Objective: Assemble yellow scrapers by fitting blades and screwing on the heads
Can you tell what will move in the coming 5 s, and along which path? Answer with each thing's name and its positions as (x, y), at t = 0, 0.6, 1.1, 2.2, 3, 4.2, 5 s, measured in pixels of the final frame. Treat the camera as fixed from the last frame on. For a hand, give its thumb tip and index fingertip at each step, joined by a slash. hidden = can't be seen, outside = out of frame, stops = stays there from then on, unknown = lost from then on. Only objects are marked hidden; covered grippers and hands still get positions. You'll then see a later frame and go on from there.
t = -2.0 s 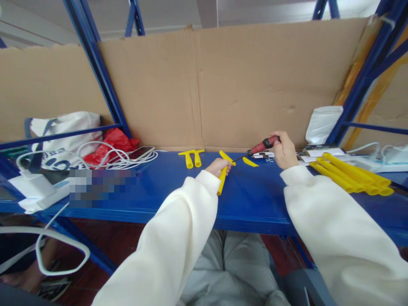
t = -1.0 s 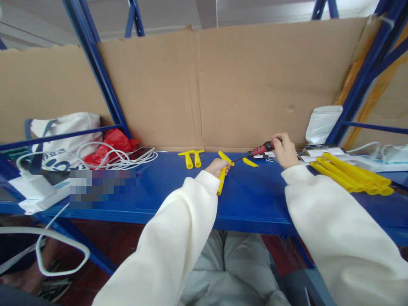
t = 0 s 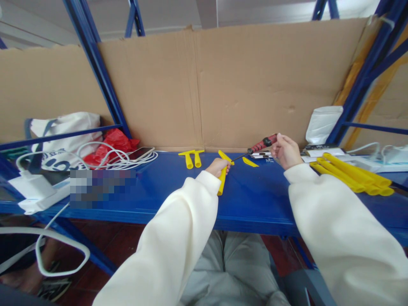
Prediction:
red and black screwdriver: (260, 145) (261, 147) (260, 146) (258, 145) (258, 146) (263, 148) (243, 164)
right hand: (275, 132)/(275, 139) (274, 133)/(274, 138) (274, 133)/(279, 140) (272, 133)/(274, 138) (271, 133)/(274, 139) (276, 134)/(285, 141) (250, 160)/(257, 160)

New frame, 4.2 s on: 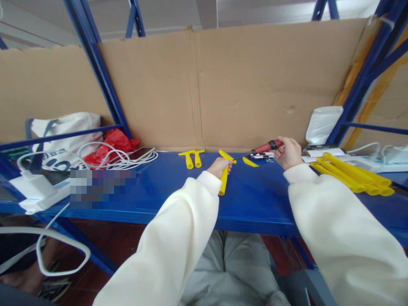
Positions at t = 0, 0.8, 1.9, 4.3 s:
red and black screwdriver: (263, 149) (243, 164) (241, 169) (241, 169)
left hand: (232, 164)/(232, 163) (232, 162)/(231, 161) (235, 164)/(235, 154) (237, 167)/(240, 156)
right hand: (276, 135)/(285, 141) (250, 160)/(257, 160) (270, 165)/(268, 161) unknown

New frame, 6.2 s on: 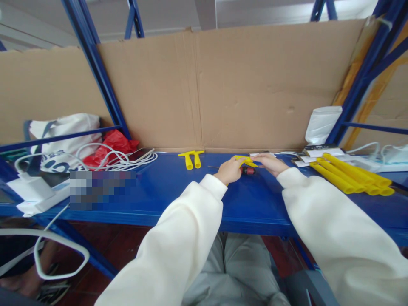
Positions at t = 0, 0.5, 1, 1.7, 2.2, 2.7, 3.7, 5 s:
right hand: (248, 159)/(248, 160) (250, 158)/(248, 159) (278, 164)/(270, 161) (273, 164)/(268, 161) (267, 164)/(264, 167) (267, 165)/(263, 167) (259, 166)/(252, 167) (244, 157)/(245, 152)

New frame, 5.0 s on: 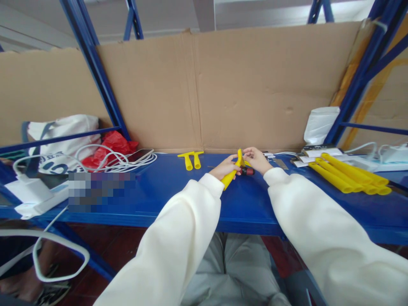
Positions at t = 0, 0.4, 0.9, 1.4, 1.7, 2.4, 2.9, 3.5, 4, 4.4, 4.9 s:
red and black screwdriver: (242, 171) (242, 171) (242, 171) (242, 171) (239, 169) (238, 167) (246, 154) (257, 145) stops
yellow T-shaped scraper: (234, 172) (234, 172) (235, 171) (235, 170) (230, 168) (226, 167) stops
left hand: (240, 170)/(241, 155) (241, 171)/(241, 156) (241, 171)/(243, 155) (242, 167)/(242, 151) (235, 162)/(231, 150) (230, 160)/(223, 150) (229, 160)/(223, 150) (231, 162)/(225, 154) (231, 164)/(228, 155) stops
right hand: (242, 157)/(243, 152) (242, 156)/(242, 152) (242, 155)/(244, 152) (241, 152)/(242, 157) (241, 163)/(243, 162) (241, 171)/(248, 169) (249, 144)/(254, 152) (269, 133)/(268, 140) stops

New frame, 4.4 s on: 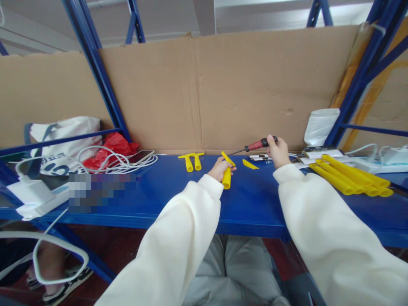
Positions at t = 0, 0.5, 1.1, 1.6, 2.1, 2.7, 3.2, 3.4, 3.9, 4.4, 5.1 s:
right hand: (268, 133)/(266, 140) (268, 133)/(267, 140) (269, 133)/(267, 139) (268, 134)/(266, 137) (270, 129)/(271, 139) stops

